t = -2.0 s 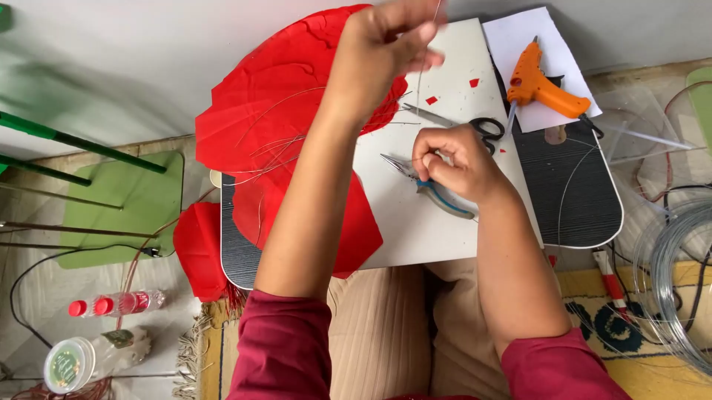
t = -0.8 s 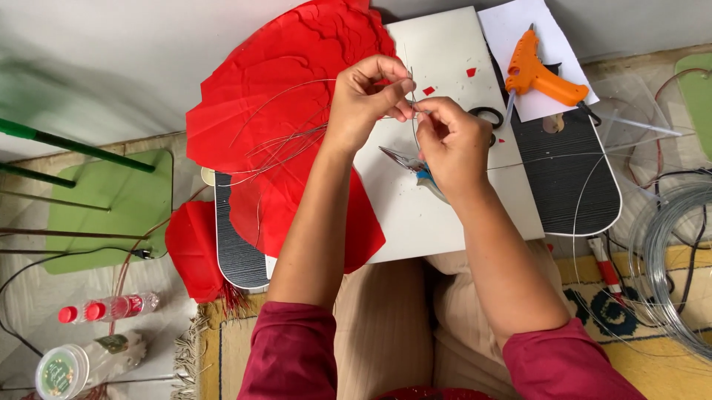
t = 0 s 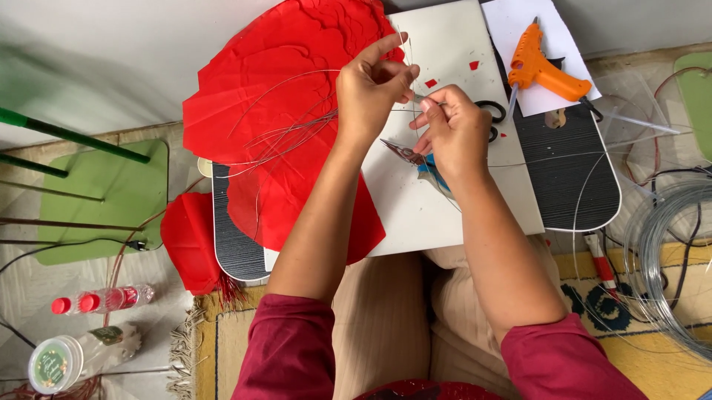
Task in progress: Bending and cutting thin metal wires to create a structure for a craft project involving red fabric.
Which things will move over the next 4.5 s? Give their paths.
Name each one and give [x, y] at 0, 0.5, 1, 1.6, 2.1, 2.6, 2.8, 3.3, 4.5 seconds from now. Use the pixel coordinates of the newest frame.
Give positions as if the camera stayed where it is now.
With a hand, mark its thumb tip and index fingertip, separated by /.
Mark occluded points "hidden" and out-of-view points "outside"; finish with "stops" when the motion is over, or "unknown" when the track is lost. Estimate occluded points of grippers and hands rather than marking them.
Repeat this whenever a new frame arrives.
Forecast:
pair of thin curved metal wires: [413, 93] [401, 93] [400, 99] [401, 102] [402, 102] [402, 104] [403, 106] [406, 105] [406, 86]
left hand: [415, 68]/[404, 39] [395, 56]/[399, 44] [393, 55]/[403, 55] [389, 46]/[399, 52] [393, 50]/[400, 59] [394, 56]/[402, 56] [396, 55]/[404, 59] [403, 58]/[410, 56] [396, 48]/[404, 55]
right hand: [426, 101]/[421, 108] [416, 116]/[416, 127] [411, 117]/[414, 127] [405, 121]/[411, 132] [409, 123]/[415, 134] [410, 124]/[413, 133] [411, 121]/[414, 132] [411, 119]/[417, 136] [418, 111]/[408, 128]

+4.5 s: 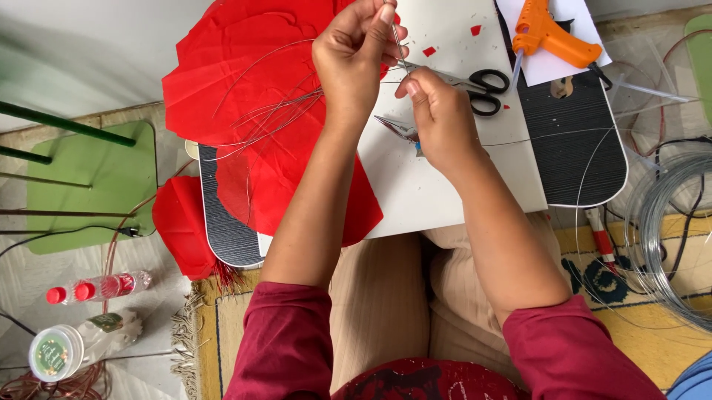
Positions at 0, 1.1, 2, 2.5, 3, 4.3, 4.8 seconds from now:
blue-handled needle-nose pliers: [414, 139] [414, 139] [414, 139] [414, 139] [414, 139] [475, 110] [475, 114]
pair of thin curved metal wires: [399, 53] [427, 24] [401, 42] [388, 34] [385, 33] [331, 28] [308, 30]
left hand: [387, 9]/[396, 17] [439, 49]/[443, 50] [457, 80]/[453, 89] [447, 62]/[442, 70] [456, 77]/[453, 83] [424, 39]/[424, 46] [424, 38]/[424, 45]
right hand: [413, 82]/[403, 101] [452, 86]/[453, 110] [478, 104]/[468, 113] [468, 83]/[470, 93] [471, 85]/[469, 94] [479, 136]/[468, 126] [465, 139]/[495, 153]

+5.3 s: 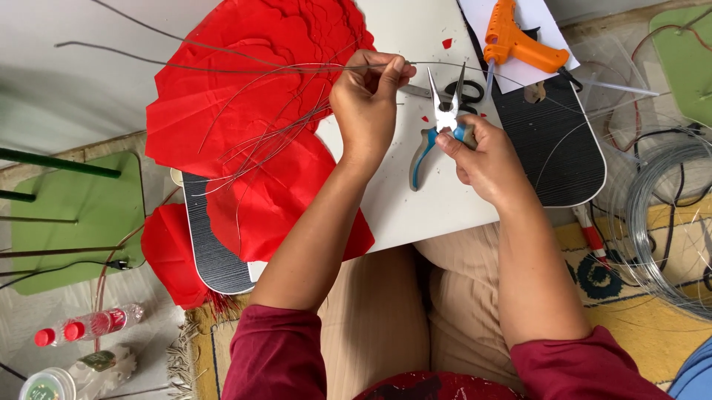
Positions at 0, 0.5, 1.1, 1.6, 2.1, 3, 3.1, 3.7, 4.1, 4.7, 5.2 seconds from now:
blue-handled needle-nose pliers: [445, 123] [454, 110] [455, 110] [465, 114] [464, 113] [457, 115] [457, 116] [456, 116] [457, 115] stops
pair of thin curved metal wires: [267, 67] [315, 89] [307, 94] [335, 157] [403, 202] [363, 131] [368, 122] [354, 107] [343, 115] [327, 143] [340, 155]
left hand: [398, 59]/[401, 65] [435, 82]/[439, 93] [439, 90]/[444, 99] [453, 91]/[454, 99] [452, 93]/[451, 105] [438, 93]/[445, 98] [442, 93]/[445, 100] [442, 92]/[444, 100] [445, 92]/[447, 102] [447, 93]/[452, 99] [450, 88]/[448, 100]
right hand: [440, 136]/[443, 133] [442, 124]/[450, 117] [433, 129]/[447, 136] [446, 134]/[444, 126] [441, 129]/[438, 127] [454, 131]/[450, 118] [452, 129]/[450, 118] [452, 130]/[448, 111] [451, 128]/[450, 118] [450, 127]/[455, 114] [449, 123]/[456, 117]

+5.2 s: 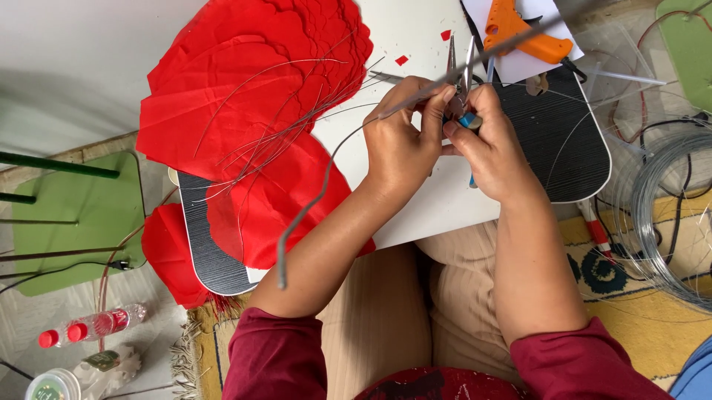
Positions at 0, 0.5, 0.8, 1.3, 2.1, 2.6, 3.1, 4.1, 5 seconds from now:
blue-handled needle-nose pliers: [459, 109] [460, 107] [461, 105] [459, 105] [459, 109] [459, 105] [464, 106] [427, 159] [456, 162]
pair of thin curved metal wires: [334, 156] [318, 155] [328, 158] [329, 168] [338, 178] [306, 98] [285, 48] [317, 42] [317, 42]
pair of long thin metal wires: hidden hidden hidden hidden hidden hidden hidden [523, 113] [440, 108]
left hand: [447, 85]/[444, 97] [451, 85]/[451, 97] [450, 84]/[451, 96] [446, 84]/[447, 94] [449, 86]/[450, 98] [441, 88]/[442, 97] [391, 54]/[393, 64] [426, 132]/[429, 124] [318, 106]/[321, 90]
right hand: [446, 120]/[454, 113] [450, 119]/[454, 111] [447, 119]/[458, 110] [445, 124]/[464, 115] [433, 119]/[440, 128] [418, 114]/[431, 134] [434, 114]/[446, 124] [420, 166]/[444, 141] [471, 112]/[459, 109]

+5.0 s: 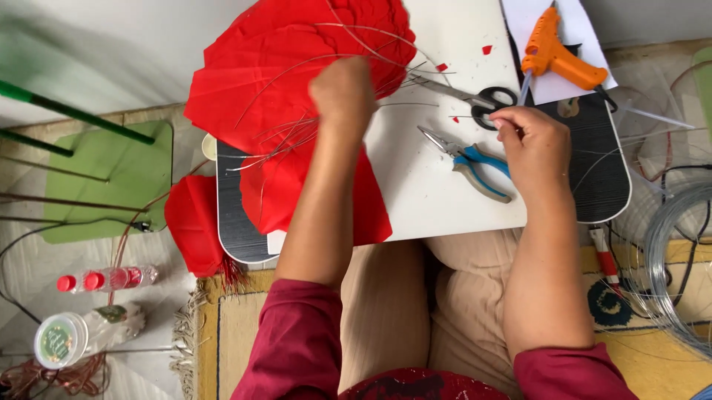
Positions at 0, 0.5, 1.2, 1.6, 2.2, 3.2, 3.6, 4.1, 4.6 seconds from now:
pair of long thin metal wires: [473, 116] [479, 118] [446, 141] [422, 163] [505, 130] [526, 135] [550, 130] [557, 128] [546, 124]
left hand: [356, 100]/[362, 85] [343, 81]/[355, 79] [457, 119]/[458, 119] [453, 143]/[467, 144] [465, 117]/[466, 139] [492, 147]/[496, 172] [453, 164]/[468, 173] [462, 168]/[466, 173] [469, 157]/[472, 164]
right hand: [502, 122]/[492, 118] [502, 120]/[492, 116] [452, 138]/[443, 152] [417, 159]/[428, 169] [560, 126]/[540, 154] [569, 100]/[559, 101] [625, 88]/[614, 100] [668, 92]/[636, 97] [642, 91]/[614, 102]

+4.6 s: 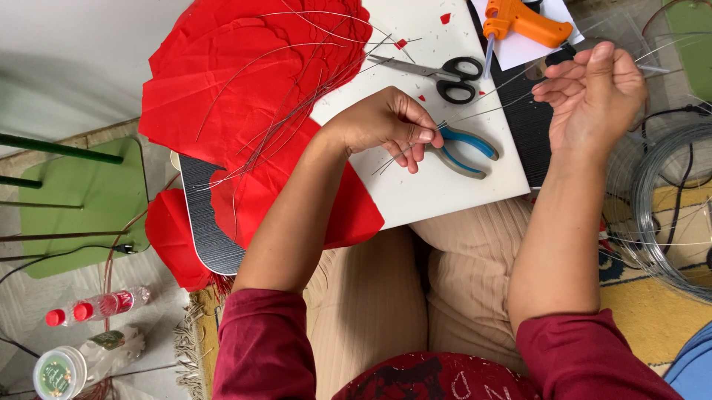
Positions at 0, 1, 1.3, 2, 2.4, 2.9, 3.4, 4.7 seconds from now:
pair of long thin metal wires: [512, 91] [508, 87] [507, 93] [515, 83] [519, 86] [549, 79] [547, 86] [521, 87]
left hand: [434, 138]/[439, 144] [446, 131]/[453, 138] [441, 141]/[451, 144] [427, 140]/[462, 128] [417, 134]/[455, 140] [444, 133]/[439, 136] [433, 151]/[446, 138] [426, 104]/[436, 105]
right hand: [604, 43]/[578, 59] [480, 92]/[474, 98] [507, 80]/[497, 89] [510, 75]/[492, 88] [523, 68]/[519, 82] [516, 84]/[542, 78] [536, 83]/[560, 75] [477, 93]/[482, 93]

